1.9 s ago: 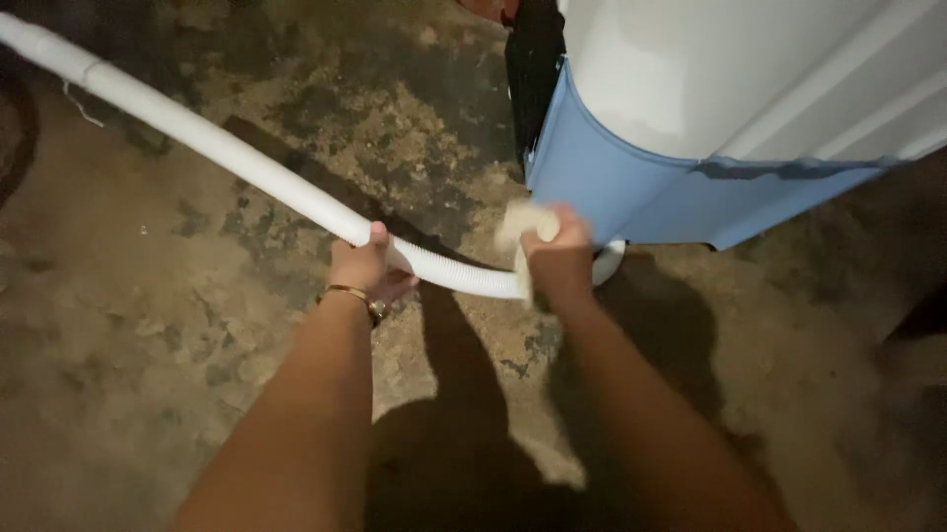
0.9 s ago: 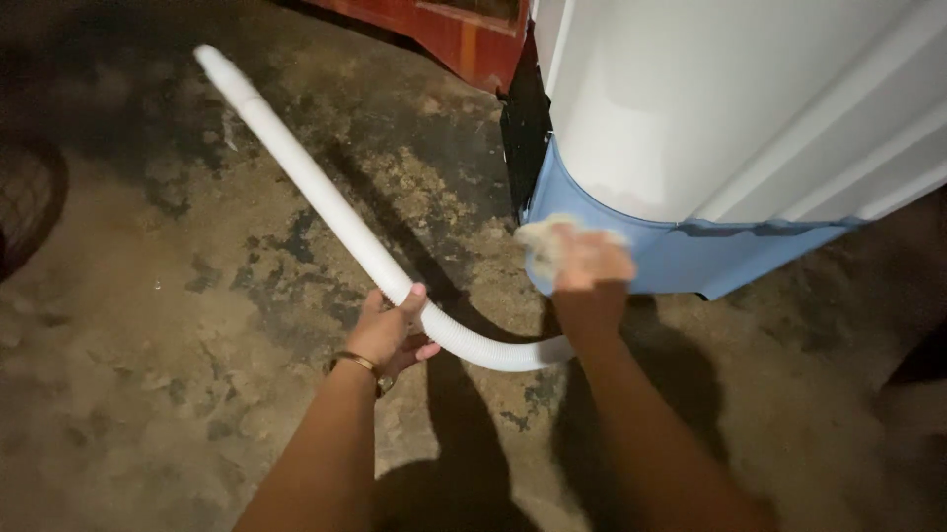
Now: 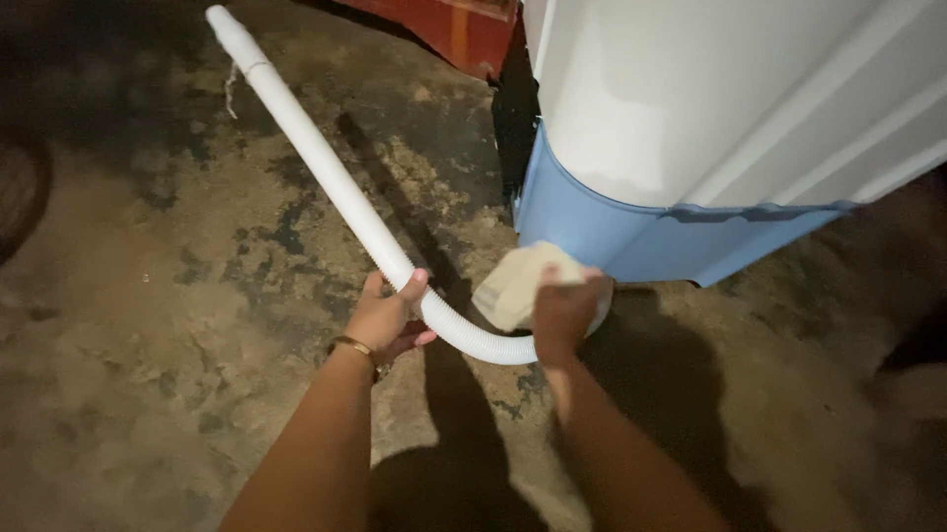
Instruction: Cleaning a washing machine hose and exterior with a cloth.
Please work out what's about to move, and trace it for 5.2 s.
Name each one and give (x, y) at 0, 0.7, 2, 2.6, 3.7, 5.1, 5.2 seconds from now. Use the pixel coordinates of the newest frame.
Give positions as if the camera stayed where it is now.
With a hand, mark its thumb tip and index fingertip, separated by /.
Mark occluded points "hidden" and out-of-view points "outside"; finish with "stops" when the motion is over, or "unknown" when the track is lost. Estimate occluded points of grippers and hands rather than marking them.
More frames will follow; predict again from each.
white corrugated drain hose: (391, 260) (393, 246) (388, 260) (374, 252) (375, 218) (392, 213) (392, 214)
beige cleaning cloth: (527, 284) (612, 283) (506, 274) (484, 226) (476, 267) (462, 273) (462, 273)
left hand: (423, 272)/(408, 271) (418, 259)/(404, 253) (417, 276)/(413, 273) (421, 279)/(332, 237) (432, 276)/(443, 239) (451, 269)/(444, 255) (448, 270)/(444, 255)
right hand: (524, 278)/(545, 252) (659, 232)/(690, 232) (514, 263)/(532, 262) (505, 191)/(503, 170) (554, 208)/(547, 188) (507, 221)/(505, 223) (513, 218)/(510, 220)

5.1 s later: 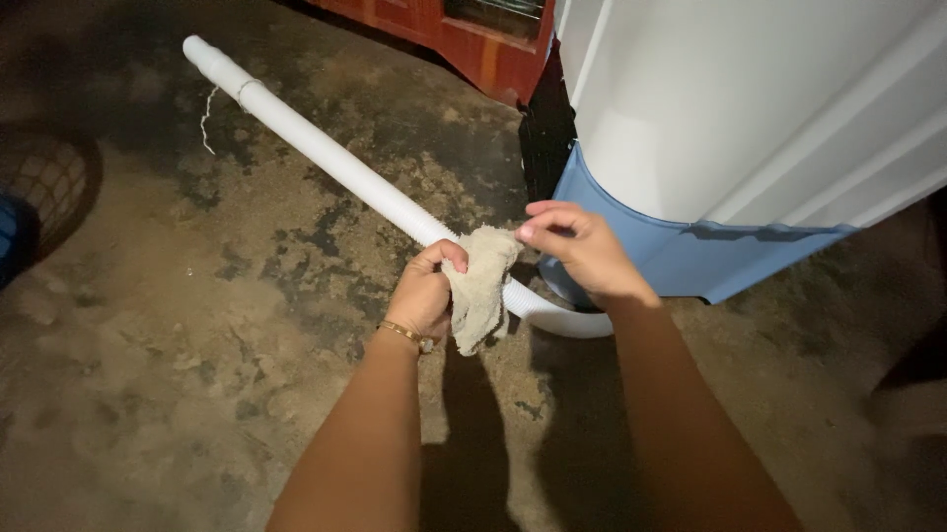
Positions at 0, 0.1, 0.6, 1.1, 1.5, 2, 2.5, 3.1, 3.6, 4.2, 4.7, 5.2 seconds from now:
white corrugated drain hose: (417, 223) (417, 225) (420, 225) (413, 225) (388, 220) (384, 221) (385, 226) (390, 230) (382, 235) (384, 237) (371, 236) (378, 227)
beige cleaning cloth: (479, 281) (480, 281) (479, 283) (474, 281) (450, 272) (450, 273) (450, 278) (453, 282) (448, 287) (447, 284) (436, 277) (450, 272)
left hand: (468, 278)/(465, 264) (466, 278)/(465, 263) (464, 283)/(462, 265) (462, 274)/(459, 263) (442, 255)/(434, 249) (439, 243)/(432, 237) (436, 253)/(434, 238) (434, 256)/(439, 242) (432, 263)/(434, 250) (429, 266)/(433, 250) (418, 253)/(427, 233) (433, 254)/(442, 228)
right hand: (525, 234)/(522, 236) (530, 231)/(527, 233) (513, 241)/(516, 241) (545, 217)/(538, 223) (568, 232)/(561, 243) (674, 295)/(673, 296) (708, 295)/(701, 314) (675, 329)/(689, 315) (587, 294)/(605, 290) (617, 307)/(631, 314) (598, 312)/(623, 317) (508, 250)/(524, 222)

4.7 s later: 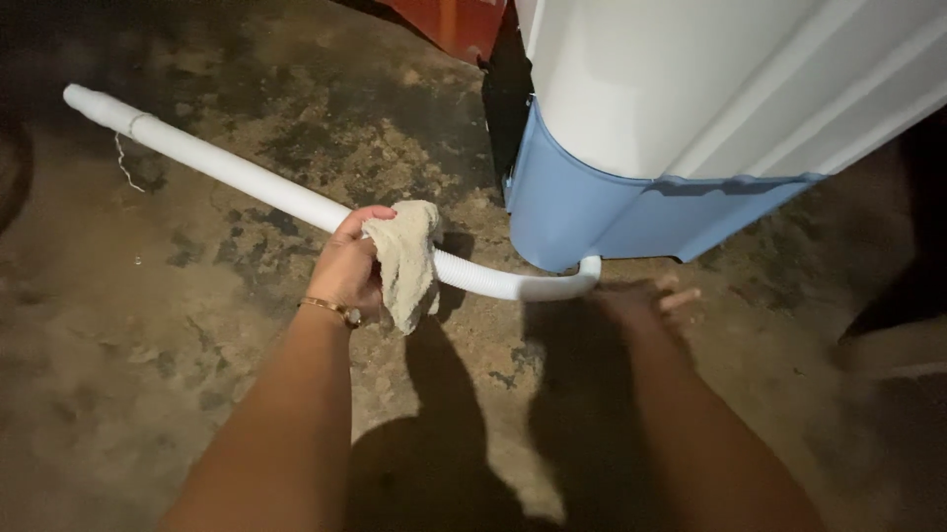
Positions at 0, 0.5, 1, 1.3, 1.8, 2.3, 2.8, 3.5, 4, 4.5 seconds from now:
white corrugated drain hose: (331, 217) (339, 207) (356, 199) (344, 194) (371, 213) (369, 190) (377, 222) (353, 242) (343, 244) (328, 244)
beige cleaning cloth: (405, 257) (420, 251) (475, 270) (579, 264) (456, 270) (600, 276) (554, 285) (594, 270) (571, 292) (462, 293)
left hand: (384, 233)/(392, 210) (401, 232)/(409, 204) (423, 226)/(420, 183) (424, 221)/(405, 169) (404, 220)/(363, 191) (407, 204)/(383, 198) (427, 236)/(383, 219) (402, 249)/(376, 242) (388, 244)/(377, 243) (386, 242)/(380, 249)
right hand: (582, 283)/(608, 286) (480, 224)/(499, 193) (495, 241)/(500, 228) (565, 264)/(576, 244) (474, 251)/(463, 219) (580, 262)/(588, 266) (551, 281)/(582, 277) (586, 267)/(615, 263) (582, 285)/(600, 283) (484, 279)/(509, 304)

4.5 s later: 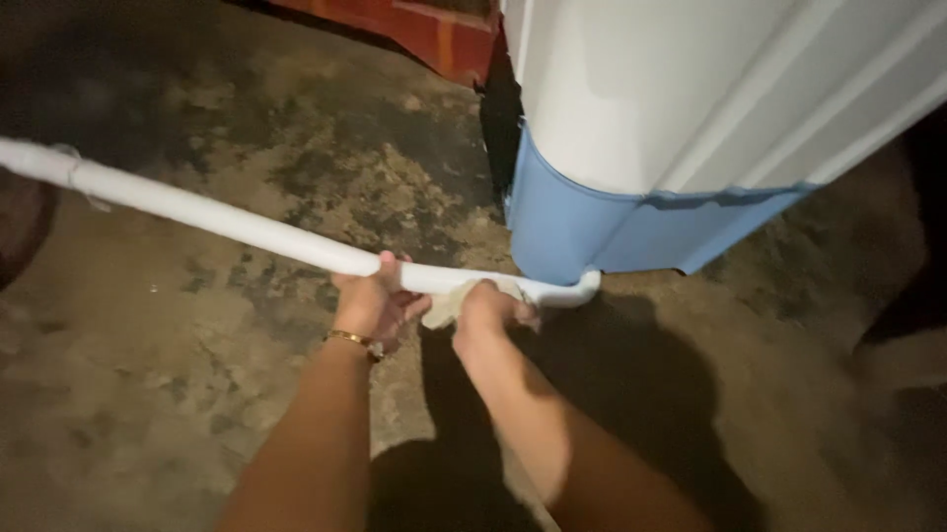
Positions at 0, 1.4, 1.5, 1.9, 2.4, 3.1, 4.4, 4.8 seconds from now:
white corrugated drain hose: (334, 256) (367, 212) (380, 212) (408, 225) (443, 257) (448, 341) (496, 397) (490, 407)
beige cleaning cloth: (465, 300) (390, 237) (400, 251) (425, 264) (415, 236) (460, 249) (532, 209) (521, 222)
left hand: (390, 252)/(384, 259) (388, 246)/(386, 230) (390, 252)/(392, 235) (388, 220)/(414, 252) (446, 258)/(456, 262) (422, 228)/(414, 207) (485, 252)/(491, 260) (468, 243)/(462, 209)
right hand: (485, 286)/(511, 310) (386, 274)/(395, 201) (394, 284)/(397, 209) (413, 274)/(433, 215) (398, 248)/(436, 176) (481, 218)/(474, 231) (518, 196)/(542, 186) (560, 187)/(532, 190)

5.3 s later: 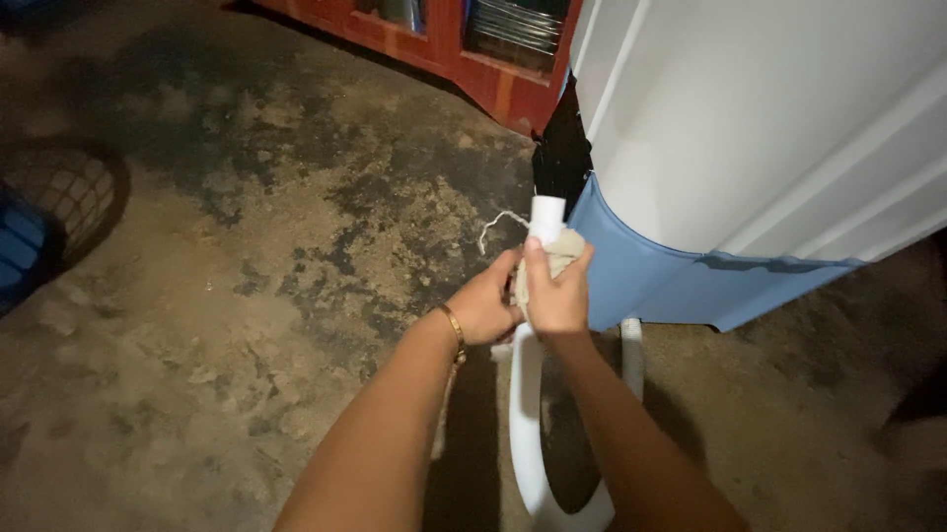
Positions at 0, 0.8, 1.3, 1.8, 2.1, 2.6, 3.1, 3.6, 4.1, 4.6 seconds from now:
white corrugated drain hose: (527, 458) (490, 477) (491, 480) (490, 471) (481, 473) (476, 475) (464, 455) (453, 438) (447, 436) (455, 458)
beige cleaning cloth: (553, 260) (546, 263) (547, 257) (579, 265) (551, 258) (540, 268) (569, 243) (562, 270) (556, 271) (537, 274)
left hand: (534, 307)/(532, 248) (515, 341)/(530, 278) (504, 334)/(517, 253) (500, 317)/(519, 232) (501, 326)/(525, 240) (500, 326)/(517, 246) (485, 302)/(510, 249) (465, 293)/(515, 250) (455, 306)/(516, 256) (483, 308)/(517, 253)
right hand: (531, 241)/(562, 235) (539, 240)/(560, 236) (556, 225)/(544, 213) (587, 230)/(570, 227) (545, 231)/(560, 223) (525, 236)/(545, 243) (588, 215)/(566, 204) (554, 261)/(544, 232) (547, 263)/(541, 247) (520, 244)/(543, 234)

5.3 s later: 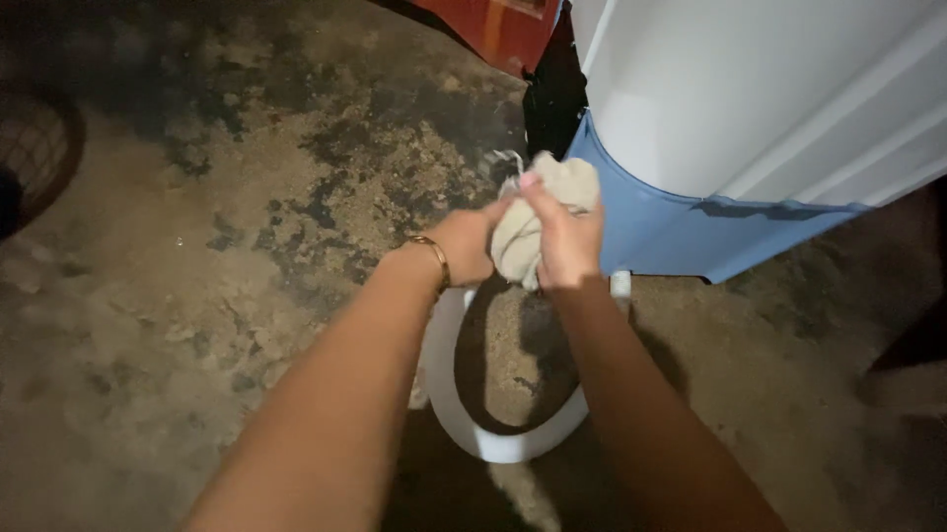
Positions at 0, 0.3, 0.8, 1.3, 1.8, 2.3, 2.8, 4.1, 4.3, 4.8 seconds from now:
white corrugated drain hose: (459, 426) (455, 424) (461, 427) (521, 387) (528, 387) (517, 366) (523, 357) (541, 368) (528, 356) (524, 346)
beige cleaning cloth: (542, 213) (579, 229) (576, 212) (542, 186) (572, 195) (543, 178) (563, 195) (607, 202) (561, 178) (516, 195)
left hand: (506, 256)/(516, 184) (500, 284)/(537, 223) (520, 288)/(543, 228) (518, 168)/(525, 153) (526, 184)/(524, 178) (498, 142)/(507, 135) (502, 139)/(506, 140) (537, 152)/(531, 158) (486, 132)/(493, 140) (450, 100)/(471, 104)
right hand: (531, 181)/(543, 166) (606, 185)/(566, 188) (604, 164)/(579, 186) (516, 176)/(509, 174) (564, 167)/(547, 194) (507, 172)/(506, 165) (560, 176)/(549, 178) (603, 174)/(581, 185) (573, 160)/(536, 180) (482, 200)/(484, 236)

